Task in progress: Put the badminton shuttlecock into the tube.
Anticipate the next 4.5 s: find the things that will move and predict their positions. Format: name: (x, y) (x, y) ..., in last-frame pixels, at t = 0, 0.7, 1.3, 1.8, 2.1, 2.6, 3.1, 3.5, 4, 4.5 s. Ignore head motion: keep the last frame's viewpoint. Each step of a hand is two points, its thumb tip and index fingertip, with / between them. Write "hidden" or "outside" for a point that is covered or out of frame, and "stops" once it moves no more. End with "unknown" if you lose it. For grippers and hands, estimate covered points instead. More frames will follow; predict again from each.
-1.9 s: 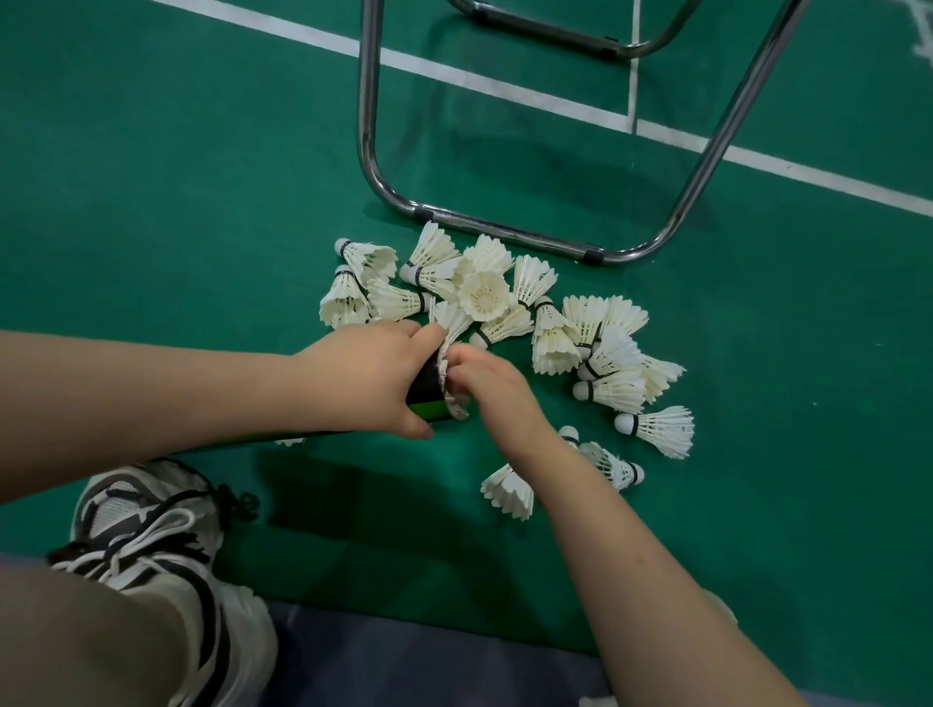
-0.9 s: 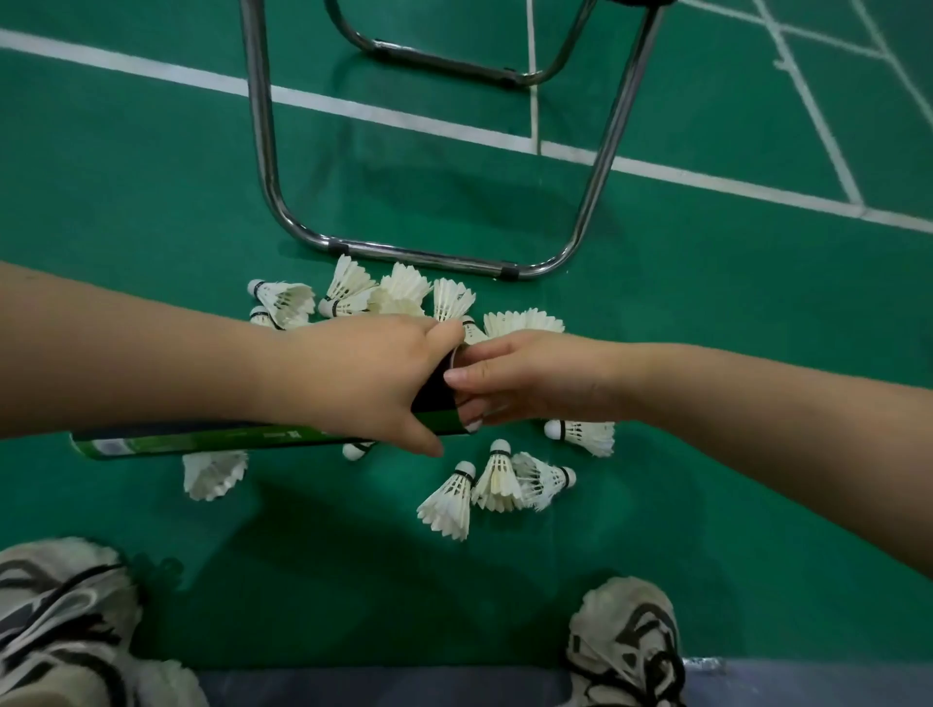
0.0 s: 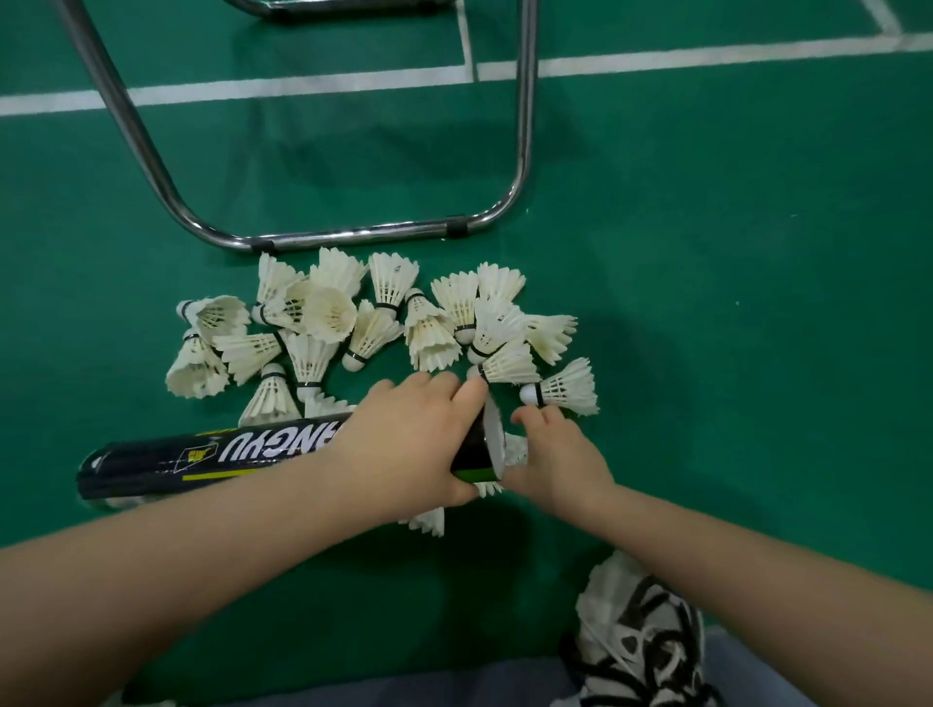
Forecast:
black and green HANGYU tube: (284, 449) (311, 432) (344, 436) (332, 432) (329, 424) (333, 420) (328, 437) (326, 426) (314, 423) (313, 420)
white feather shuttlecock: (513, 449) (562, 403) hidden hidden hidden hidden hidden hidden hidden hidden
white feather shuttlecock: (563, 388) (563, 388) (563, 388) (563, 388) (563, 388) (579, 362) hidden hidden hidden hidden
white feather shuttlecock: (494, 327) (494, 327) (494, 327) (494, 327) (494, 327) (494, 327) (494, 327) (494, 327) (494, 327) (539, 323)
left hand: (494, 473)/(487, 383) (509, 445)/(498, 368) (524, 467)/(519, 379) (498, 456)/(487, 374) (497, 452)/(479, 362) (506, 433)/(492, 351) (495, 482)/(487, 389) (506, 439)/(491, 356) (492, 440)/(470, 353) (492, 421)/(471, 339)
right hand: (491, 467)/(512, 415) (561, 411)/(547, 380) (530, 490)/(514, 476) (578, 366)/(568, 368) (556, 393)/(608, 363) (602, 353)/(592, 359) (494, 471)/(480, 460) (520, 347)/(514, 358) (509, 344)/(492, 346) (553, 335)/(533, 316)

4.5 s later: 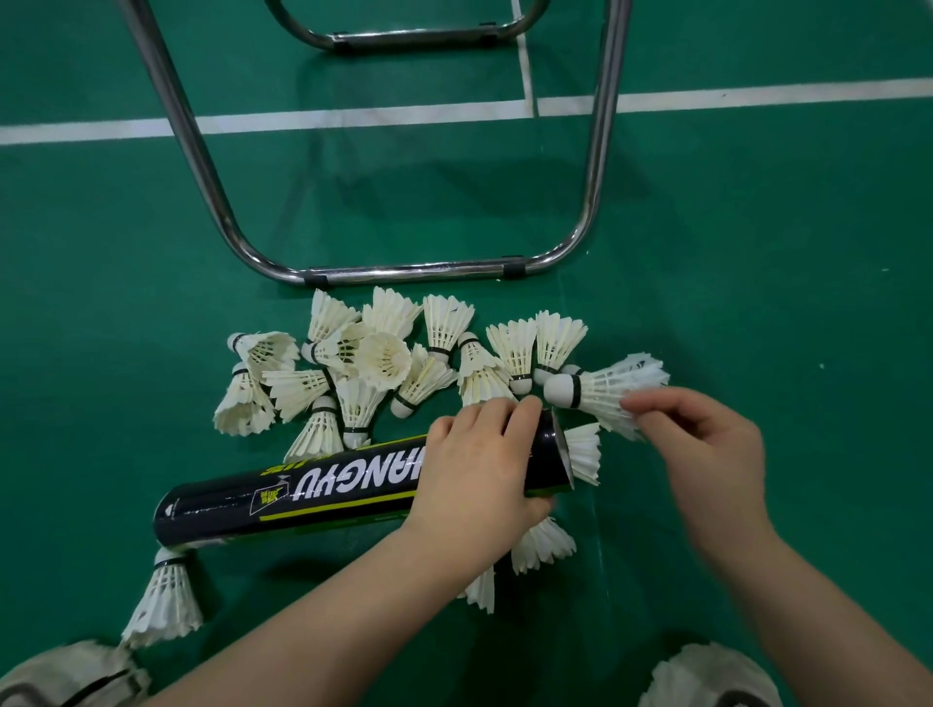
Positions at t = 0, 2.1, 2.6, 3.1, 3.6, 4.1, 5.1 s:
black and green HANGYU tube: (362, 485) (303, 456) (326, 480) (312, 479) (277, 479) (254, 523) outside
white feather shuttlecock: (380, 360) hidden (377, 405) stops
left hand: (553, 498)/(533, 404) (500, 416)/(461, 312) (523, 487)/(494, 382) (516, 460)/(485, 360) (502, 438)/(462, 328) (510, 482)/(469, 356) unknown

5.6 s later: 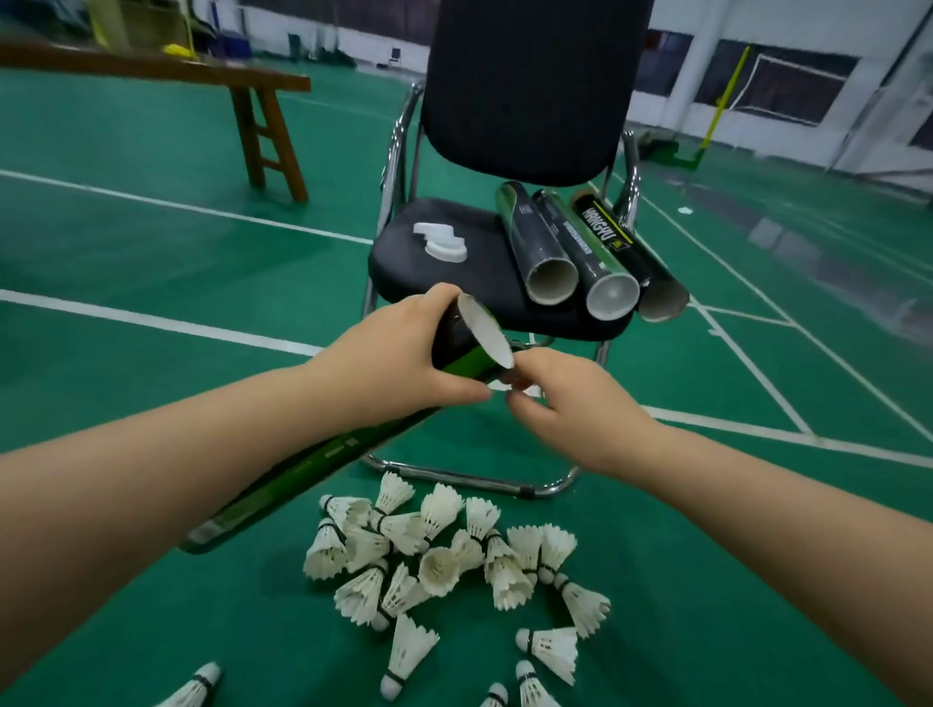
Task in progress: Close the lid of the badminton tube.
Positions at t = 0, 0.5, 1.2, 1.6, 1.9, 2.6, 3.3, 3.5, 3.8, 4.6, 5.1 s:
black and green HANGYU tube: (350, 434) (323, 353) (343, 355) (334, 356) (323, 355) (353, 374) (370, 409) (375, 412) (362, 426) (384, 403) (402, 433)
white plastic tube lid: (440, 241) (440, 241) (440, 241) (437, 246) (435, 251) (427, 265) (455, 307) (461, 304) (455, 323) (446, 280) (437, 316)
left hand: (497, 392)/(476, 316) (425, 278)/(393, 232) (415, 290)/(384, 255) (404, 293)/(371, 259) (395, 295)/(364, 261) (435, 314)/(405, 272) (470, 356)/(449, 281) (480, 349)/(457, 276) (473, 366)/(446, 262) (470, 304)/(437, 223) (414, 304)/(421, 261)
right hand: (507, 390)/(493, 376) (429, 275)/(431, 286) (420, 237)/(440, 211) (410, 240)/(403, 235) (412, 235)/(402, 232) (428, 235)/(415, 231) (440, 278)/(435, 281) (446, 272)/(442, 280) (441, 289)/(449, 303) (448, 275)/(414, 276) (428, 324)/(418, 320)

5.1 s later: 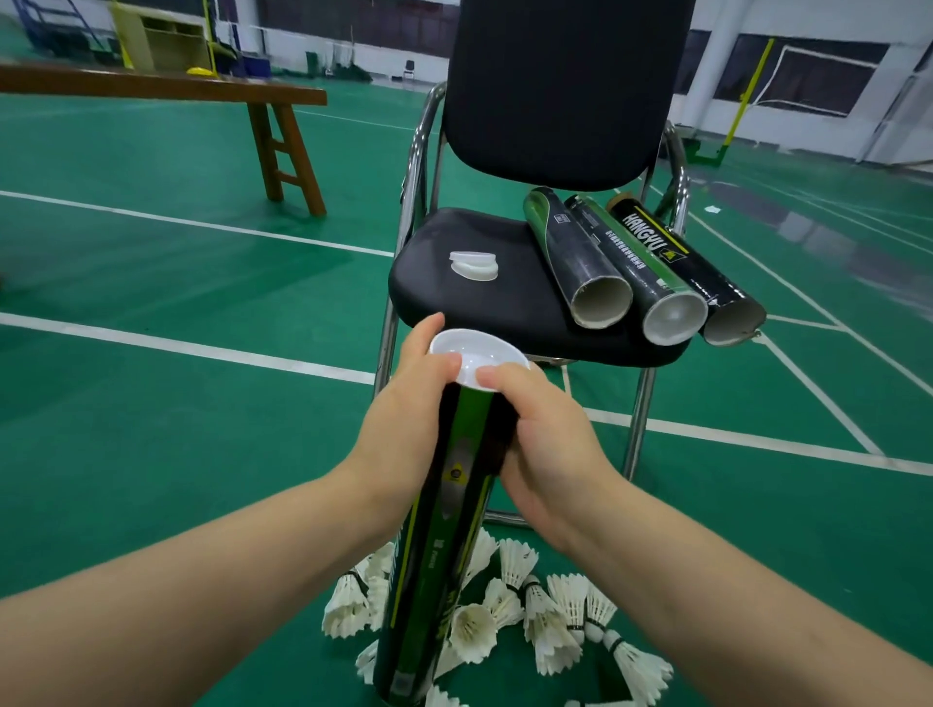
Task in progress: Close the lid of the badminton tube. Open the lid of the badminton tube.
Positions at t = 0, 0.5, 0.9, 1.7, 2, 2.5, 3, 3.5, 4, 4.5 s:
black and green HANGYU tube: (442, 518) (470, 469) hidden (481, 518) hidden hidden hidden (928, 204) (875, 235) (773, 247)
grey and green tube: (573, 255) (573, 255) (573, 255) (573, 255) (573, 255) (573, 255) (574, 252) (576, 249) (554, 238) (532, 236)
green tube with white cap: (634, 265) (634, 265) (634, 265) (634, 265) (634, 265) (634, 265) (634, 265) (634, 265) (633, 260) (591, 256)
white plastic tube lid: (478, 357) (489, 358) (481, 399) (457, 376) (472, 369) (609, 365) (711, 304) (763, 302) (763, 315) (694, 331)
left hand: (456, 353)/(459, 293) (466, 329)/(507, 325) (467, 367)/(496, 366) (444, 334)/(486, 348) (452, 317)/(492, 333) (661, 336)/(620, 290) (701, 290)/(748, 164) (670, 332)/(656, 289) (672, 297)/(676, 259) (611, 298)/(606, 260)
right hand: (470, 374)/(456, 365) (513, 333)/(486, 346) (491, 374)/(468, 383) (455, 338)/(422, 356) (427, 389)/(414, 384) (567, 411)/(504, 313) (629, 332)/(690, 187) (721, 320)/(743, 235) (737, 330)/(733, 254) (682, 338)/(688, 266)

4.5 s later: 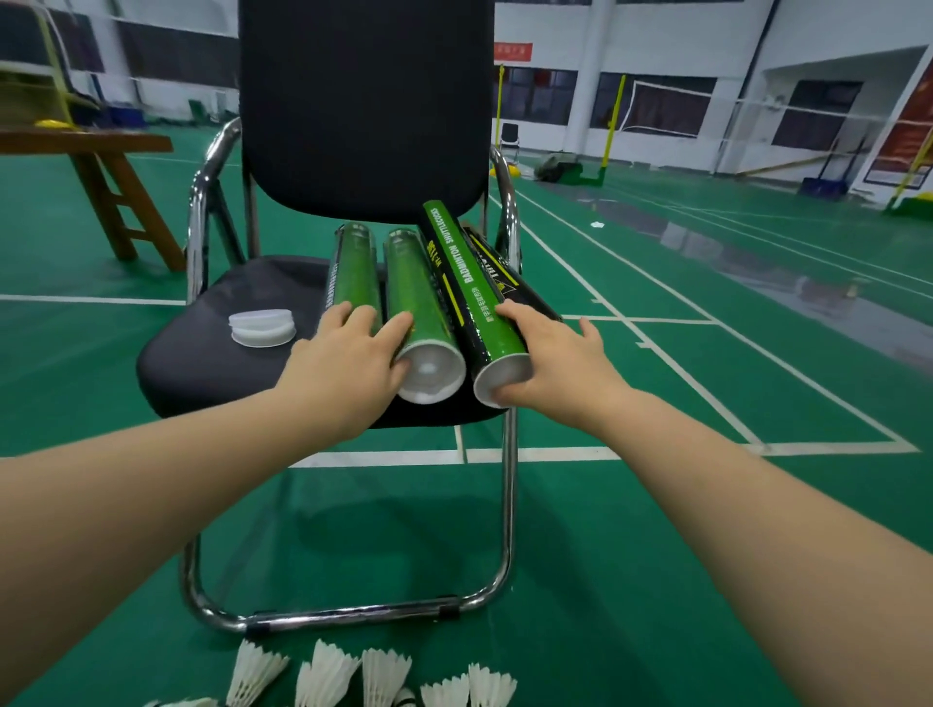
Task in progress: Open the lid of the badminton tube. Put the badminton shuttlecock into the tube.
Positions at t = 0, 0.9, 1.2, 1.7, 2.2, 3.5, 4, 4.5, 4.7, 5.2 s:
black and green HANGYU tube: (475, 299) (488, 332) (488, 332) (488, 332) (488, 332) (488, 332) (488, 332) (488, 332) hidden hidden
grey and green tube: (353, 280) (332, 287) (310, 310) (212, 347) hidden (179, 704) outside outside outside outside
white plastic tube lid: (504, 379) (491, 372) (486, 370) (486, 370) (486, 370) (486, 370) hidden hidden hidden hidden
white feather shuttlecock: outside outside outside outside outside outside outside (273, 638) (218, 706) hidden
left hand: (407, 353)/(402, 306) (272, 444)/(327, 353) (262, 476)/(293, 358) (89, 514)/(42, 154) unknown
right hand: (495, 388)/(490, 303) (404, 411)/(385, 333) (325, 473)/(310, 339) (100, 478)/(122, 229) unknown

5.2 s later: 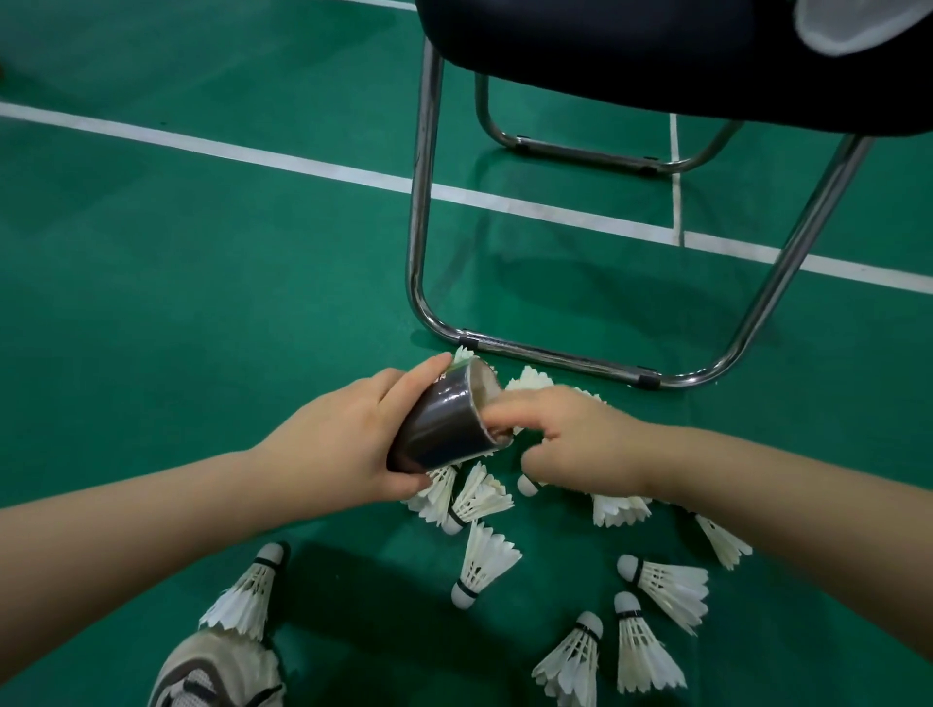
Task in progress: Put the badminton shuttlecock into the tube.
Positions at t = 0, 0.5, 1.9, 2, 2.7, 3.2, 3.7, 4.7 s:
grey and green tube: (432, 423) (413, 415) (416, 433) (416, 440) (418, 433) (414, 436) (412, 441) (454, 460)
white feather shuttlecock: (478, 497) (478, 497) (470, 414) hidden hidden hidden hidden hidden
white feather shuttlecock: (484, 561) (484, 561) (484, 561) (484, 561) (484, 561) (484, 561) (480, 556) (511, 428)
left hand: (436, 481)/(449, 348) (424, 460)/(424, 336) (423, 482)/(424, 350) (418, 496)/(432, 366) (430, 481)/(429, 349) (424, 483)/(423, 352) (420, 487)/(419, 356) (467, 515)/(474, 372)
right hand: (521, 456)/(460, 448) (526, 374)/(509, 374) (449, 399)/(431, 416) (436, 435)/(422, 435) (499, 375)/(500, 413) (473, 591)/(451, 568) (488, 550)/(478, 558) (457, 462)/(469, 376)

